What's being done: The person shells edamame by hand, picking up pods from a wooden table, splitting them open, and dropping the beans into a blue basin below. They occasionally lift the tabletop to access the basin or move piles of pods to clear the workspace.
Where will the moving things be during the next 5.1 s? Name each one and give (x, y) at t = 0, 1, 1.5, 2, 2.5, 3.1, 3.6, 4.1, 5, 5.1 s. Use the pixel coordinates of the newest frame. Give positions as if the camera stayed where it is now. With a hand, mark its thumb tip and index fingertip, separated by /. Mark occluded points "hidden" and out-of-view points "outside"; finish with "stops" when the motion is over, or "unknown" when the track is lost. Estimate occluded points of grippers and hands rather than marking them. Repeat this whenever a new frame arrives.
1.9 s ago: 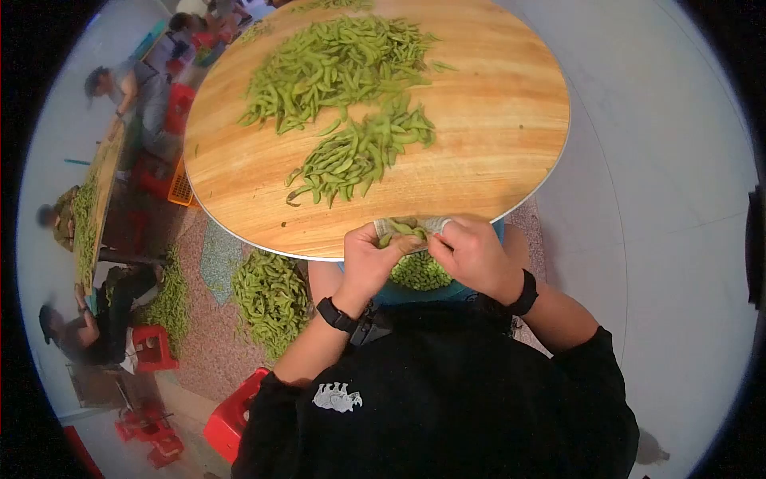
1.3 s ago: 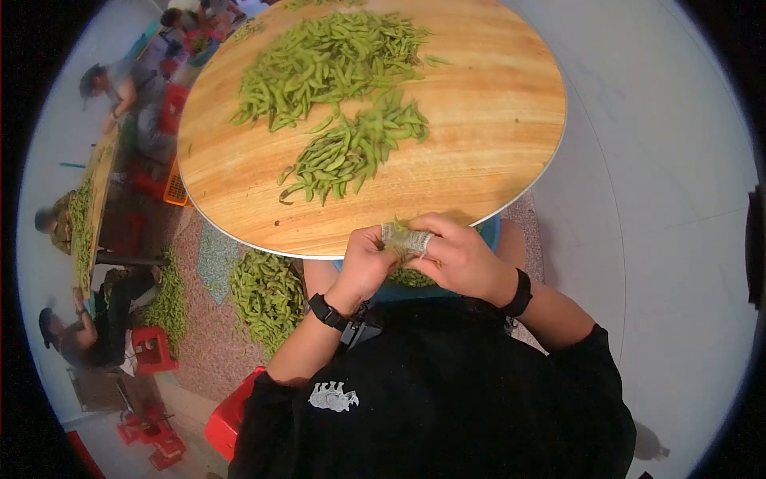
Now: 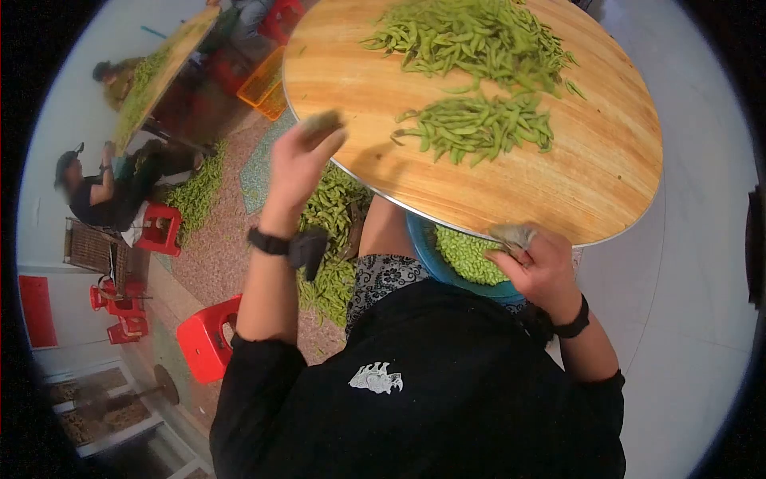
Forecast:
green edamame pod: hidden hidden hidden hidden hidden hidden (512, 136) (480, 45) (500, 156) (510, 183)
small red shelling blade: hidden (455, 196) (464, 184) (459, 191) hidden hidden (549, 205) (506, 202) (546, 209) (539, 213)
small pile of edamame pods: (481, 126) (481, 126) (481, 126) (481, 126) (481, 126) (496, 129) (505, 127) stops
left hand: (347, 137)/(339, 117) (418, 60)/(418, 49) (409, 90)/(404, 72) (392, 69)/(372, 42) (436, 110)/(435, 97) (456, 128)/(452, 112) (510, 152)/(513, 137) (495, 69)/(492, 58) (498, 167)/(497, 144) (506, 186)/(511, 167)
right hand: (491, 262)/(506, 241) (407, 216)/(430, 181) (424, 186)/(423, 187) (414, 195)/(423, 195) (467, 221)/(479, 196) (540, 235)/(540, 240) (513, 207)/(532, 183) (478, 209)/(482, 211) (515, 212)/(526, 194) (514, 213)/(528, 194)

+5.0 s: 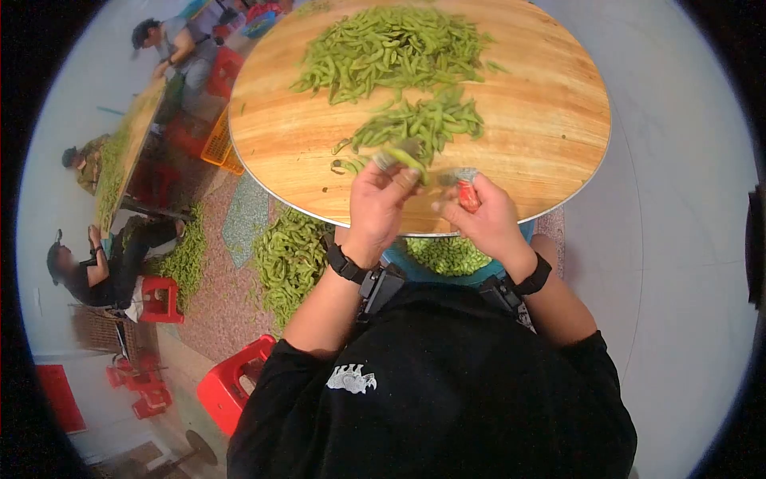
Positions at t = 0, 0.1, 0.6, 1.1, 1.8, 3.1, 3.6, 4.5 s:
green edamame pod: (408, 160) (423, 181) (418, 197) (402, 185) (424, 187) (439, 208) (453, 220) (451, 233)
small red shelling blade: (467, 194) (461, 199) (484, 207) (475, 205) (462, 203) (474, 210) (472, 221) (476, 228)
left hand: (408, 171)/(403, 151) (420, 186)/(422, 167) (408, 191)/(417, 186) (386, 182)/(397, 174) (405, 180)/(412, 181) (453, 219)/(451, 211) (459, 240)/(445, 235) (448, 248)/(453, 253)
right hand: (435, 206)/(445, 186) (436, 207)/(446, 185) (473, 215)/(482, 222) (691, 369)/(669, 395) (458, 210)/(464, 208) (466, 215)/(472, 225) (459, 229)/(485, 230) (464, 241)/(464, 229)

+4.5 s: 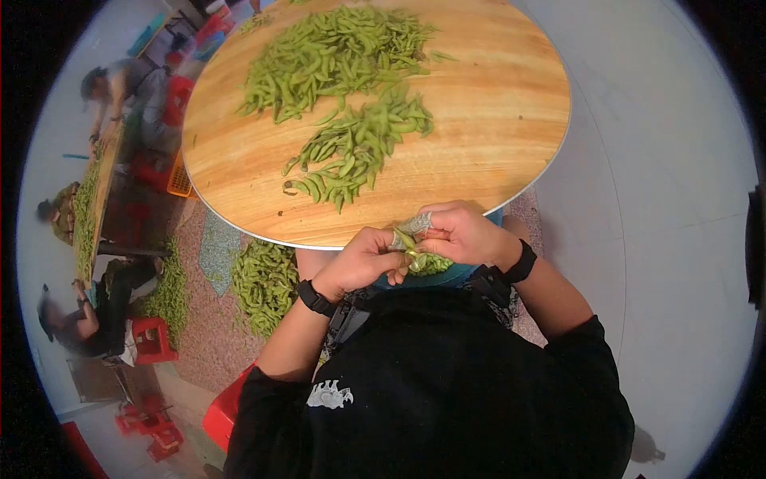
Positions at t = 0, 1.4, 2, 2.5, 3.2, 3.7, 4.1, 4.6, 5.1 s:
green edamame pod: (407, 243) (373, 221) hidden hidden hidden hidden hidden hidden hidden
green edamame pod: hidden hidden hidden (386, 197) (393, 214) (406, 211) (404, 211) (402, 216) (397, 220)
small red shelling blade: (432, 234) (429, 210) (411, 130) (429, 202) (432, 211) (440, 214) (432, 214) (428, 217) (423, 225)
left hand: (407, 258)/(412, 262) (361, 219)/(369, 214) (342, 191)/(351, 184) (377, 190)/(385, 188) (392, 209)/(394, 203) (404, 219)/(407, 221) (405, 224)/(400, 224) (398, 220)/(403, 213) (392, 221)/(395, 218)
right hand: (421, 249)/(419, 237) (414, 216)/(427, 208) (400, 143)/(396, 131) (417, 206)/(417, 203) (418, 217)/(427, 228) (425, 221)/(437, 230) (418, 220)/(441, 218) (423, 216)/(442, 220) (409, 225)/(430, 222)

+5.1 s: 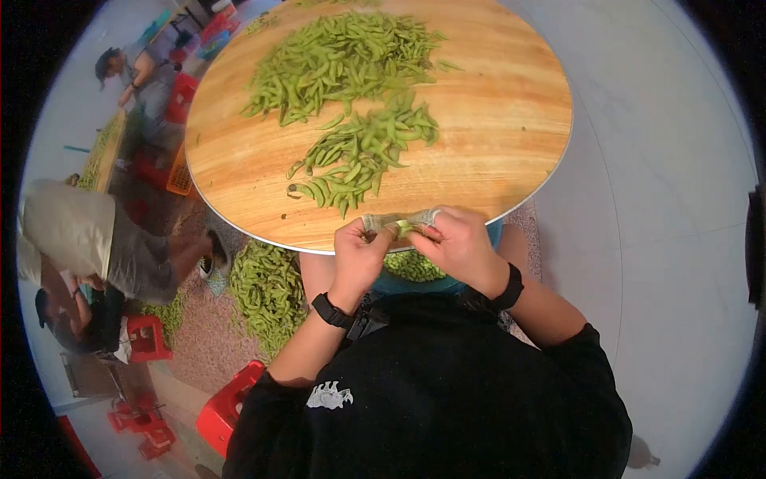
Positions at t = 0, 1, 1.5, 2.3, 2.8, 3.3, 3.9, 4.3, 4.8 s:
green edamame pod: (402, 226) (300, 242) hidden hidden hidden hidden hidden hidden hidden
green edamame pod: hidden hidden (389, 209) (414, 245) (411, 240) hidden hidden hidden hidden
green edamame pod: hidden hidden hidden hidden hidden hidden (408, 200) (414, 222) (377, 257)
small red shelling blade: (429, 232) (422, 212) (419, 201) (448, 240) (431, 233) (395, 151) (443, 204) (445, 218) (434, 234)
left hand: (397, 228)/(400, 225) (278, 242)/(286, 230) (389, 223)/(390, 209) (399, 252)/(404, 244) (390, 252)/(389, 251) (257, 278)/(243, 259) (397, 201)/(402, 196) (406, 226)/(408, 220) (367, 262)/(367, 255)
right hand: (415, 233)/(435, 229) (389, 162)/(396, 153) (401, 211)/(399, 201) (436, 251)/(450, 247) (416, 240)/(422, 245) (400, 158)/(406, 153) (435, 214)/(447, 216) (432, 227)/(441, 236) (420, 251)/(426, 256)

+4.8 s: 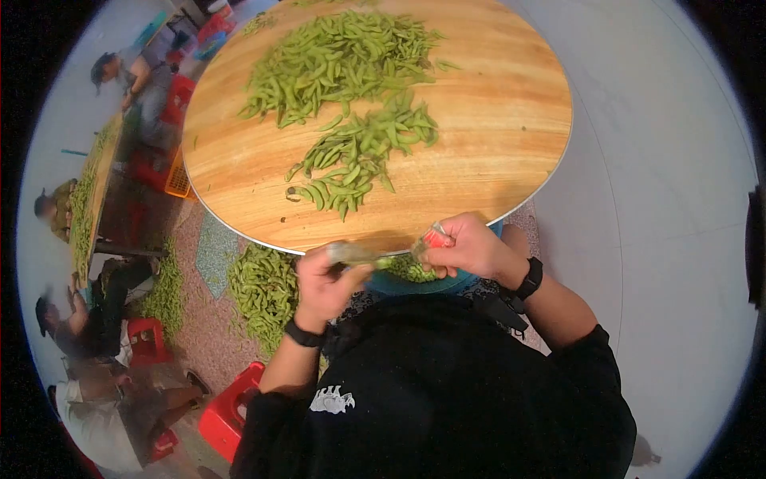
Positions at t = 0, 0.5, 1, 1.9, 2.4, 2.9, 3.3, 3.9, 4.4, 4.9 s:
green edamame pod: (378, 262) (380, 256) (400, 259) (400, 254) hidden hidden hidden hidden hidden hidden
green edamame pod: hidden hidden hidden hidden hidden hidden (410, 172) (392, 186) (388, 205) (397, 244)
small red shelling blade: (436, 238) (403, 229) (428, 245) (426, 243) (444, 227) (451, 110) (437, 157) (433, 186) (434, 212) (435, 223)
left hand: (368, 267)/(369, 261) (370, 260)/(371, 248) (399, 268)/(399, 258) (398, 254)/(398, 249) (307, 285)/(306, 274) (337, 220)/(334, 199) (404, 162)/(407, 158) (387, 181)/(392, 176) (392, 200)/(394, 195) (398, 242)/(400, 236)
right hand: (421, 256)/(428, 260) (383, 254)/(383, 245) (410, 262)/(408, 253) (412, 254)/(416, 241) (441, 226)/(452, 221) (443, 120)/(447, 115) (420, 167)/(416, 160) (414, 202)/(419, 199) (424, 216)/(433, 217) (421, 237)/(420, 243)

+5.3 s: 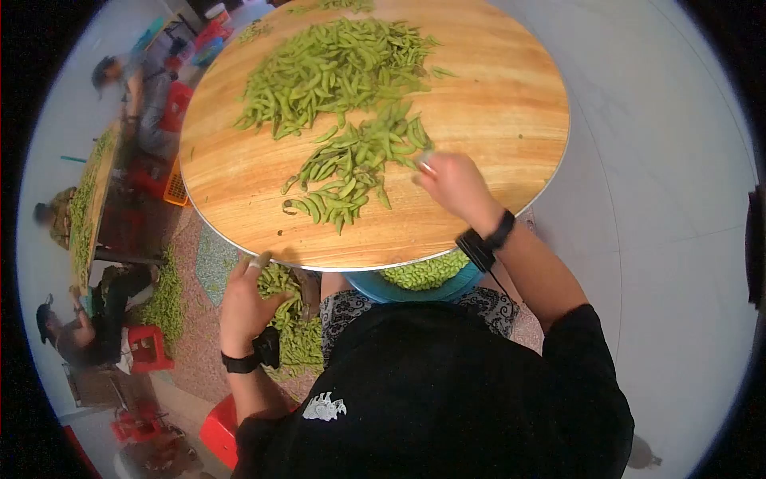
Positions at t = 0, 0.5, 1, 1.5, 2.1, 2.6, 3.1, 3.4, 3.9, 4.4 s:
green edamame pod: hidden (401, 194) (403, 218) (414, 257) (402, 237) (403, 238) (409, 252) (412, 239) hidden hidden
green edamame pod: (384, 198) (384, 198) (384, 198) (384, 198) (384, 198) (384, 198) (384, 198) (384, 198) (384, 198) (403, 202)
small red shelling blade: (426, 169) (431, 180) (444, 229) (443, 247) (437, 234) (436, 246) (429, 252) (435, 238) (422, 213) (424, 221)
left hand: (285, 294)/(274, 266) (401, 212)/(395, 184) (385, 221)/(390, 215) (399, 255)/(401, 246) (411, 245)/(412, 238) (401, 245)/(403, 254) (405, 252)/(406, 258) (410, 257)/(403, 255) (280, 291)/(271, 276) (374, 230)/(363, 208)
right hand: (420, 181)/(430, 174) (411, 181)/(409, 178) (431, 232)/(450, 237) (430, 252)/(438, 264) (429, 238)/(436, 249) (424, 251)/(430, 246) (419, 254)/(421, 238) (424, 250)/(423, 233) (414, 227)/(426, 219) (407, 198)/(400, 186)

